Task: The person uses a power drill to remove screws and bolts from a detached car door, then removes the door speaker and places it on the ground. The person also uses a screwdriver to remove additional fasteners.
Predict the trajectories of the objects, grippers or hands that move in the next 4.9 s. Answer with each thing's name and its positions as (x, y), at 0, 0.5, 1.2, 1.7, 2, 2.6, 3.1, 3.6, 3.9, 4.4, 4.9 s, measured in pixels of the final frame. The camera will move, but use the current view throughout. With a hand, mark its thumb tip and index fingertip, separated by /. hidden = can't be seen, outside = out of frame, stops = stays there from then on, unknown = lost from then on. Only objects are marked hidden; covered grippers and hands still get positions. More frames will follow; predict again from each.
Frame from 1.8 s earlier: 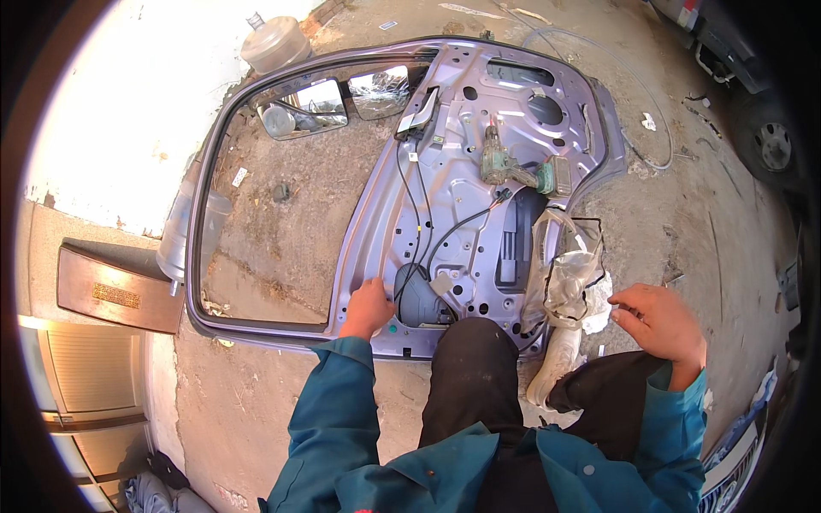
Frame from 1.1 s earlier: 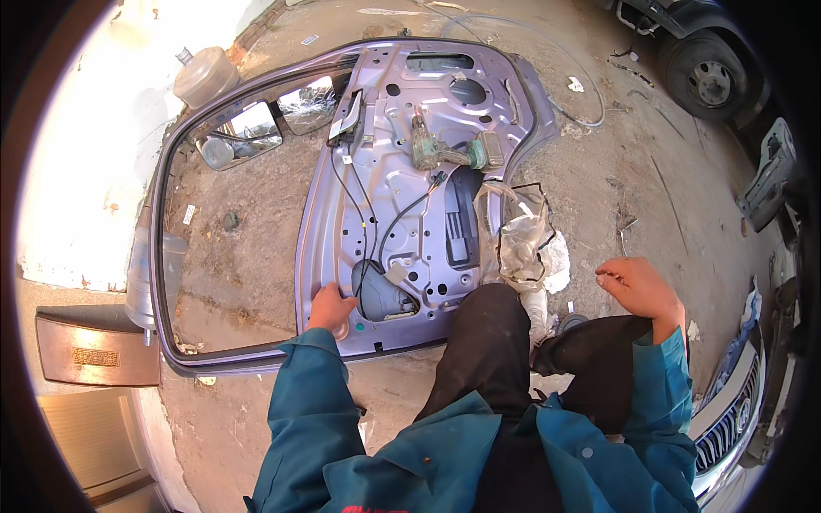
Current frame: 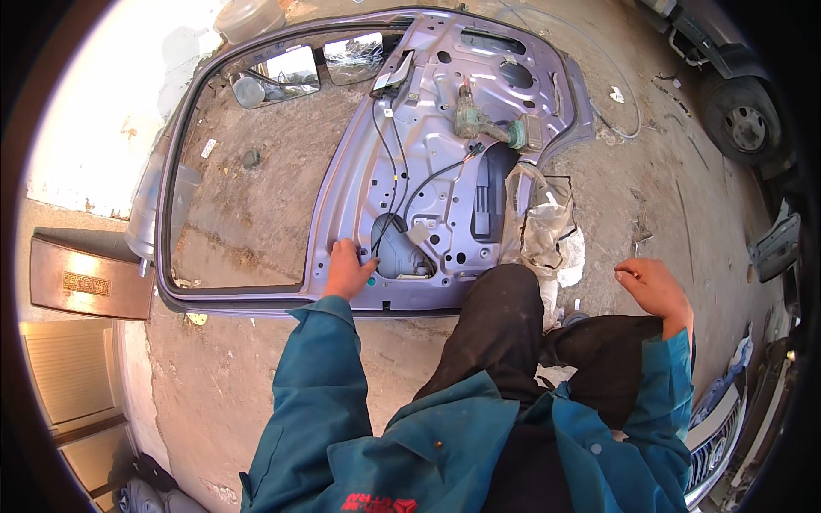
left hand: (375, 262)/(356, 251) (372, 263)/(357, 258) (372, 267)/(357, 259) (364, 262)/(357, 256) (364, 320)/(361, 320) (400, 295)/(402, 306) (397, 290)/(407, 302) (391, 294)/(402, 306) (396, 289)/(390, 294) (415, 286)/(402, 264) (405, 292)/(391, 268)
right hand: (621, 276)/(620, 272) (619, 273)/(619, 269) (611, 243)/(609, 236) (616, 256)/(615, 252) (610, 250)/(611, 251) (561, 234)/(564, 236) (559, 241)/(562, 244) (576, 229)/(576, 227) (634, 248)/(633, 232) (627, 322)/(629, 293) (633, 330)/(625, 319)

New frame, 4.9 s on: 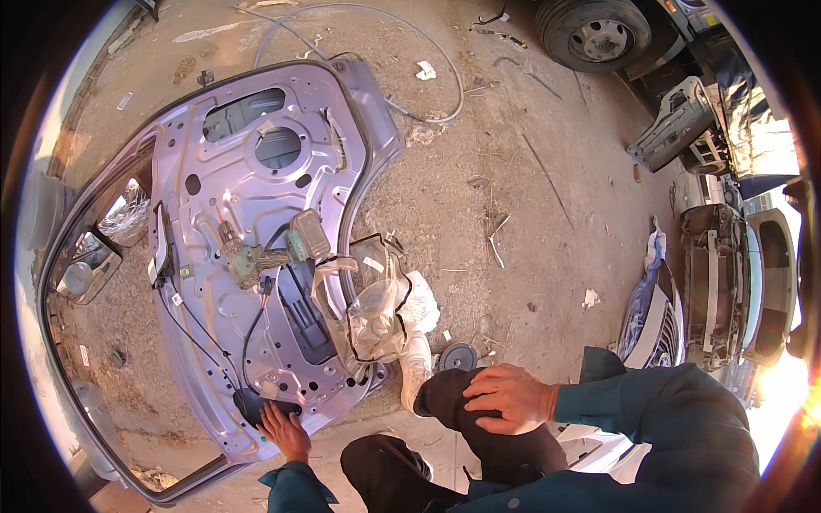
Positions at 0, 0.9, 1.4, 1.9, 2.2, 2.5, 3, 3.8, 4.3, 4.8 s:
left hand: (292, 415)/(269, 402) (385, 466)/(369, 452) (506, 465)/(489, 449) (589, 380)/(573, 373) (624, 327)/(610, 324) (623, 275)/(609, 274) (626, 186)/(611, 186) (621, 154)/(610, 162) (592, 82)/(587, 92) (605, 52)/(600, 59)
right hand: (481, 422)/(471, 411) outside (486, 512)/(479, 506) (574, 471)/(565, 470) (625, 428)/(618, 424) (620, 402)/(612, 400) (652, 298)/(646, 298) (661, 162)/(659, 165) (642, 98)/(638, 102) (612, 37)/(608, 40)

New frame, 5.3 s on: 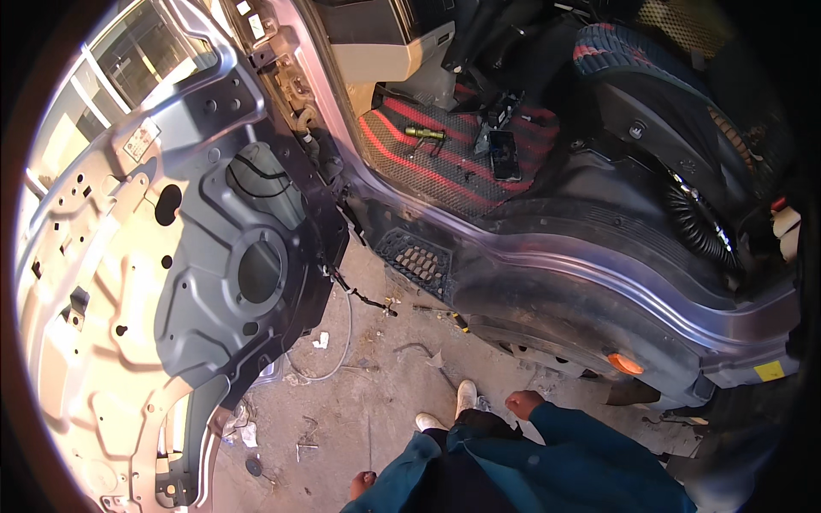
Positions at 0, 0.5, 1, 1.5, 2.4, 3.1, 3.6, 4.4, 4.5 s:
left hand: (374, 472)/(374, 475) (380, 494)/(381, 495) (381, 490)/(384, 492) (382, 488)/(384, 490) (384, 497)/(388, 498) (382, 489)/(384, 490) (385, 490)/(386, 490) (412, 477)/(409, 479) (414, 467)/(408, 469)
right hand: (504, 403)/(506, 402) (512, 420)/(515, 418) (509, 415)/(512, 414) (513, 417)/(516, 416) (508, 416)/(511, 417) (510, 419)/(515, 420) (507, 418)/(513, 419) (455, 375)/(459, 376) (453, 370)/(457, 371)

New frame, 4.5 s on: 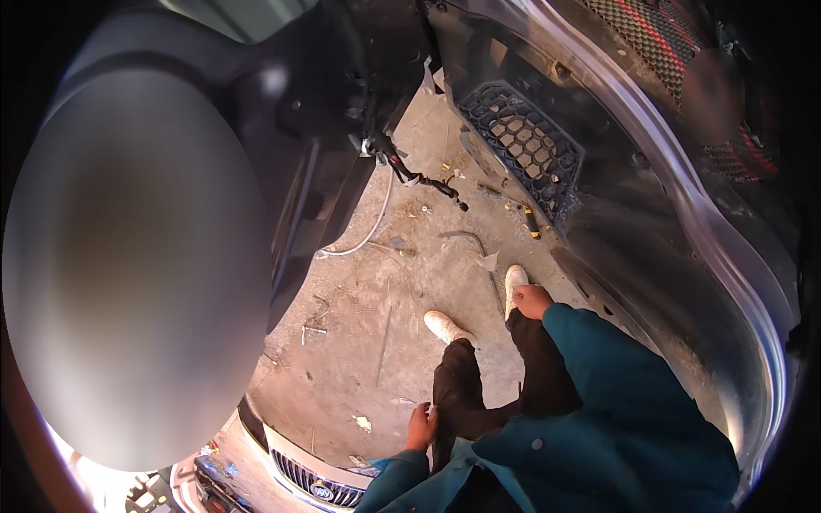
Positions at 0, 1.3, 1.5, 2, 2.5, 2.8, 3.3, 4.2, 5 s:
yellow-handled screwdriver: (393, 249) (393, 249) (393, 249) (393, 249) (404, 257) (439, 308) (443, 362) (518, 361) (349, 427)
black and green-handled screwdriver: (493, 191) (474, 216) (460, 226) (421, 249) (407, 267) (433, 302) (437, 377) (430, 496) outside
left hand: (435, 409)/(427, 405) (421, 371)/(408, 362) (419, 373)/(407, 365) unknown
right hand: (512, 297)/(515, 297) (460, 229)/(467, 230) (455, 233)/(465, 233) (421, 259)/(425, 250) (417, 276)/(418, 273) (440, 325)/(445, 323) (454, 399)/(453, 387) (530, 356)/(518, 343) (353, 427)/(354, 420)

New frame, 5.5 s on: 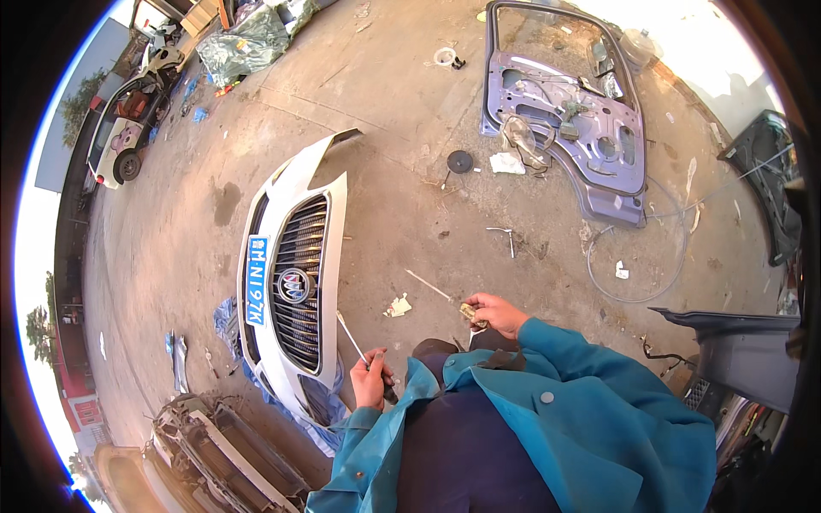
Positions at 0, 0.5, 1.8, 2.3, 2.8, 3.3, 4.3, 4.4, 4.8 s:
yellow-handled screwdriver: (459, 305) (474, 230) (455, 109) (431, 55) (453, 82) (464, 94) (472, 105) (472, 107) (465, 90)
black and green-handled screwdriver: (366, 362) (336, 235) (383, 22) (399, 10) (428, 50) (461, 73) (454, 85) (454, 86) (448, 91)
left hand: (379, 352)/(385, 350) (347, 236)/(352, 237) (385, 30)/(387, 34) (394, 13)/(400, 18) (420, 54)/(428, 56) (453, 78)/(462, 78) (445, 91)/(448, 89) (445, 91)/(448, 89) (453, 92)/(455, 93)
right hand: (474, 317)/(464, 308) (484, 244)/(477, 240) (459, 113)/(455, 118) (437, 62)/(431, 64) (450, 84)/(444, 87) (469, 93)/(468, 97) (468, 108)/(474, 113) (467, 110)/(472, 115) (473, 93)/(474, 97)

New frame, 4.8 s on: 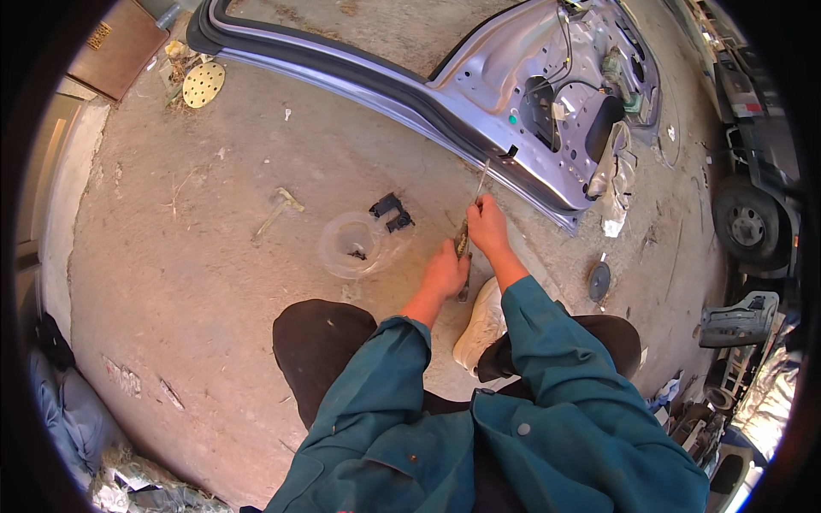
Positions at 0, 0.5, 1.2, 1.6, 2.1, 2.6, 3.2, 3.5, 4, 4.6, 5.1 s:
yellow-handled screwdriver: (467, 224) (467, 211) (468, 208) (469, 203) (469, 202) (466, 202) (471, 207) (468, 207) (461, 218) (451, 214) (453, 213)
left hand: (463, 255)/(452, 246) (459, 240)/(450, 232) (465, 235)/(451, 226) (472, 226)/(457, 222) (468, 222)/(454, 221) (467, 220)/(451, 219) (480, 231)/(471, 235) (479, 232)/(467, 233) (433, 227)/(446, 232) (424, 233)/(441, 239) (425, 230)/(437, 234)
right hand: (471, 206)/(476, 207) (473, 193)/(473, 194) (477, 188)/(469, 185) (480, 186)/(469, 183) (476, 187)/(464, 187) (475, 185)/(464, 185) (475, 191)/(468, 193) (471, 191)/(465, 200) (461, 193)/(458, 200) (445, 209)/(449, 205) (448, 210)/(449, 205)

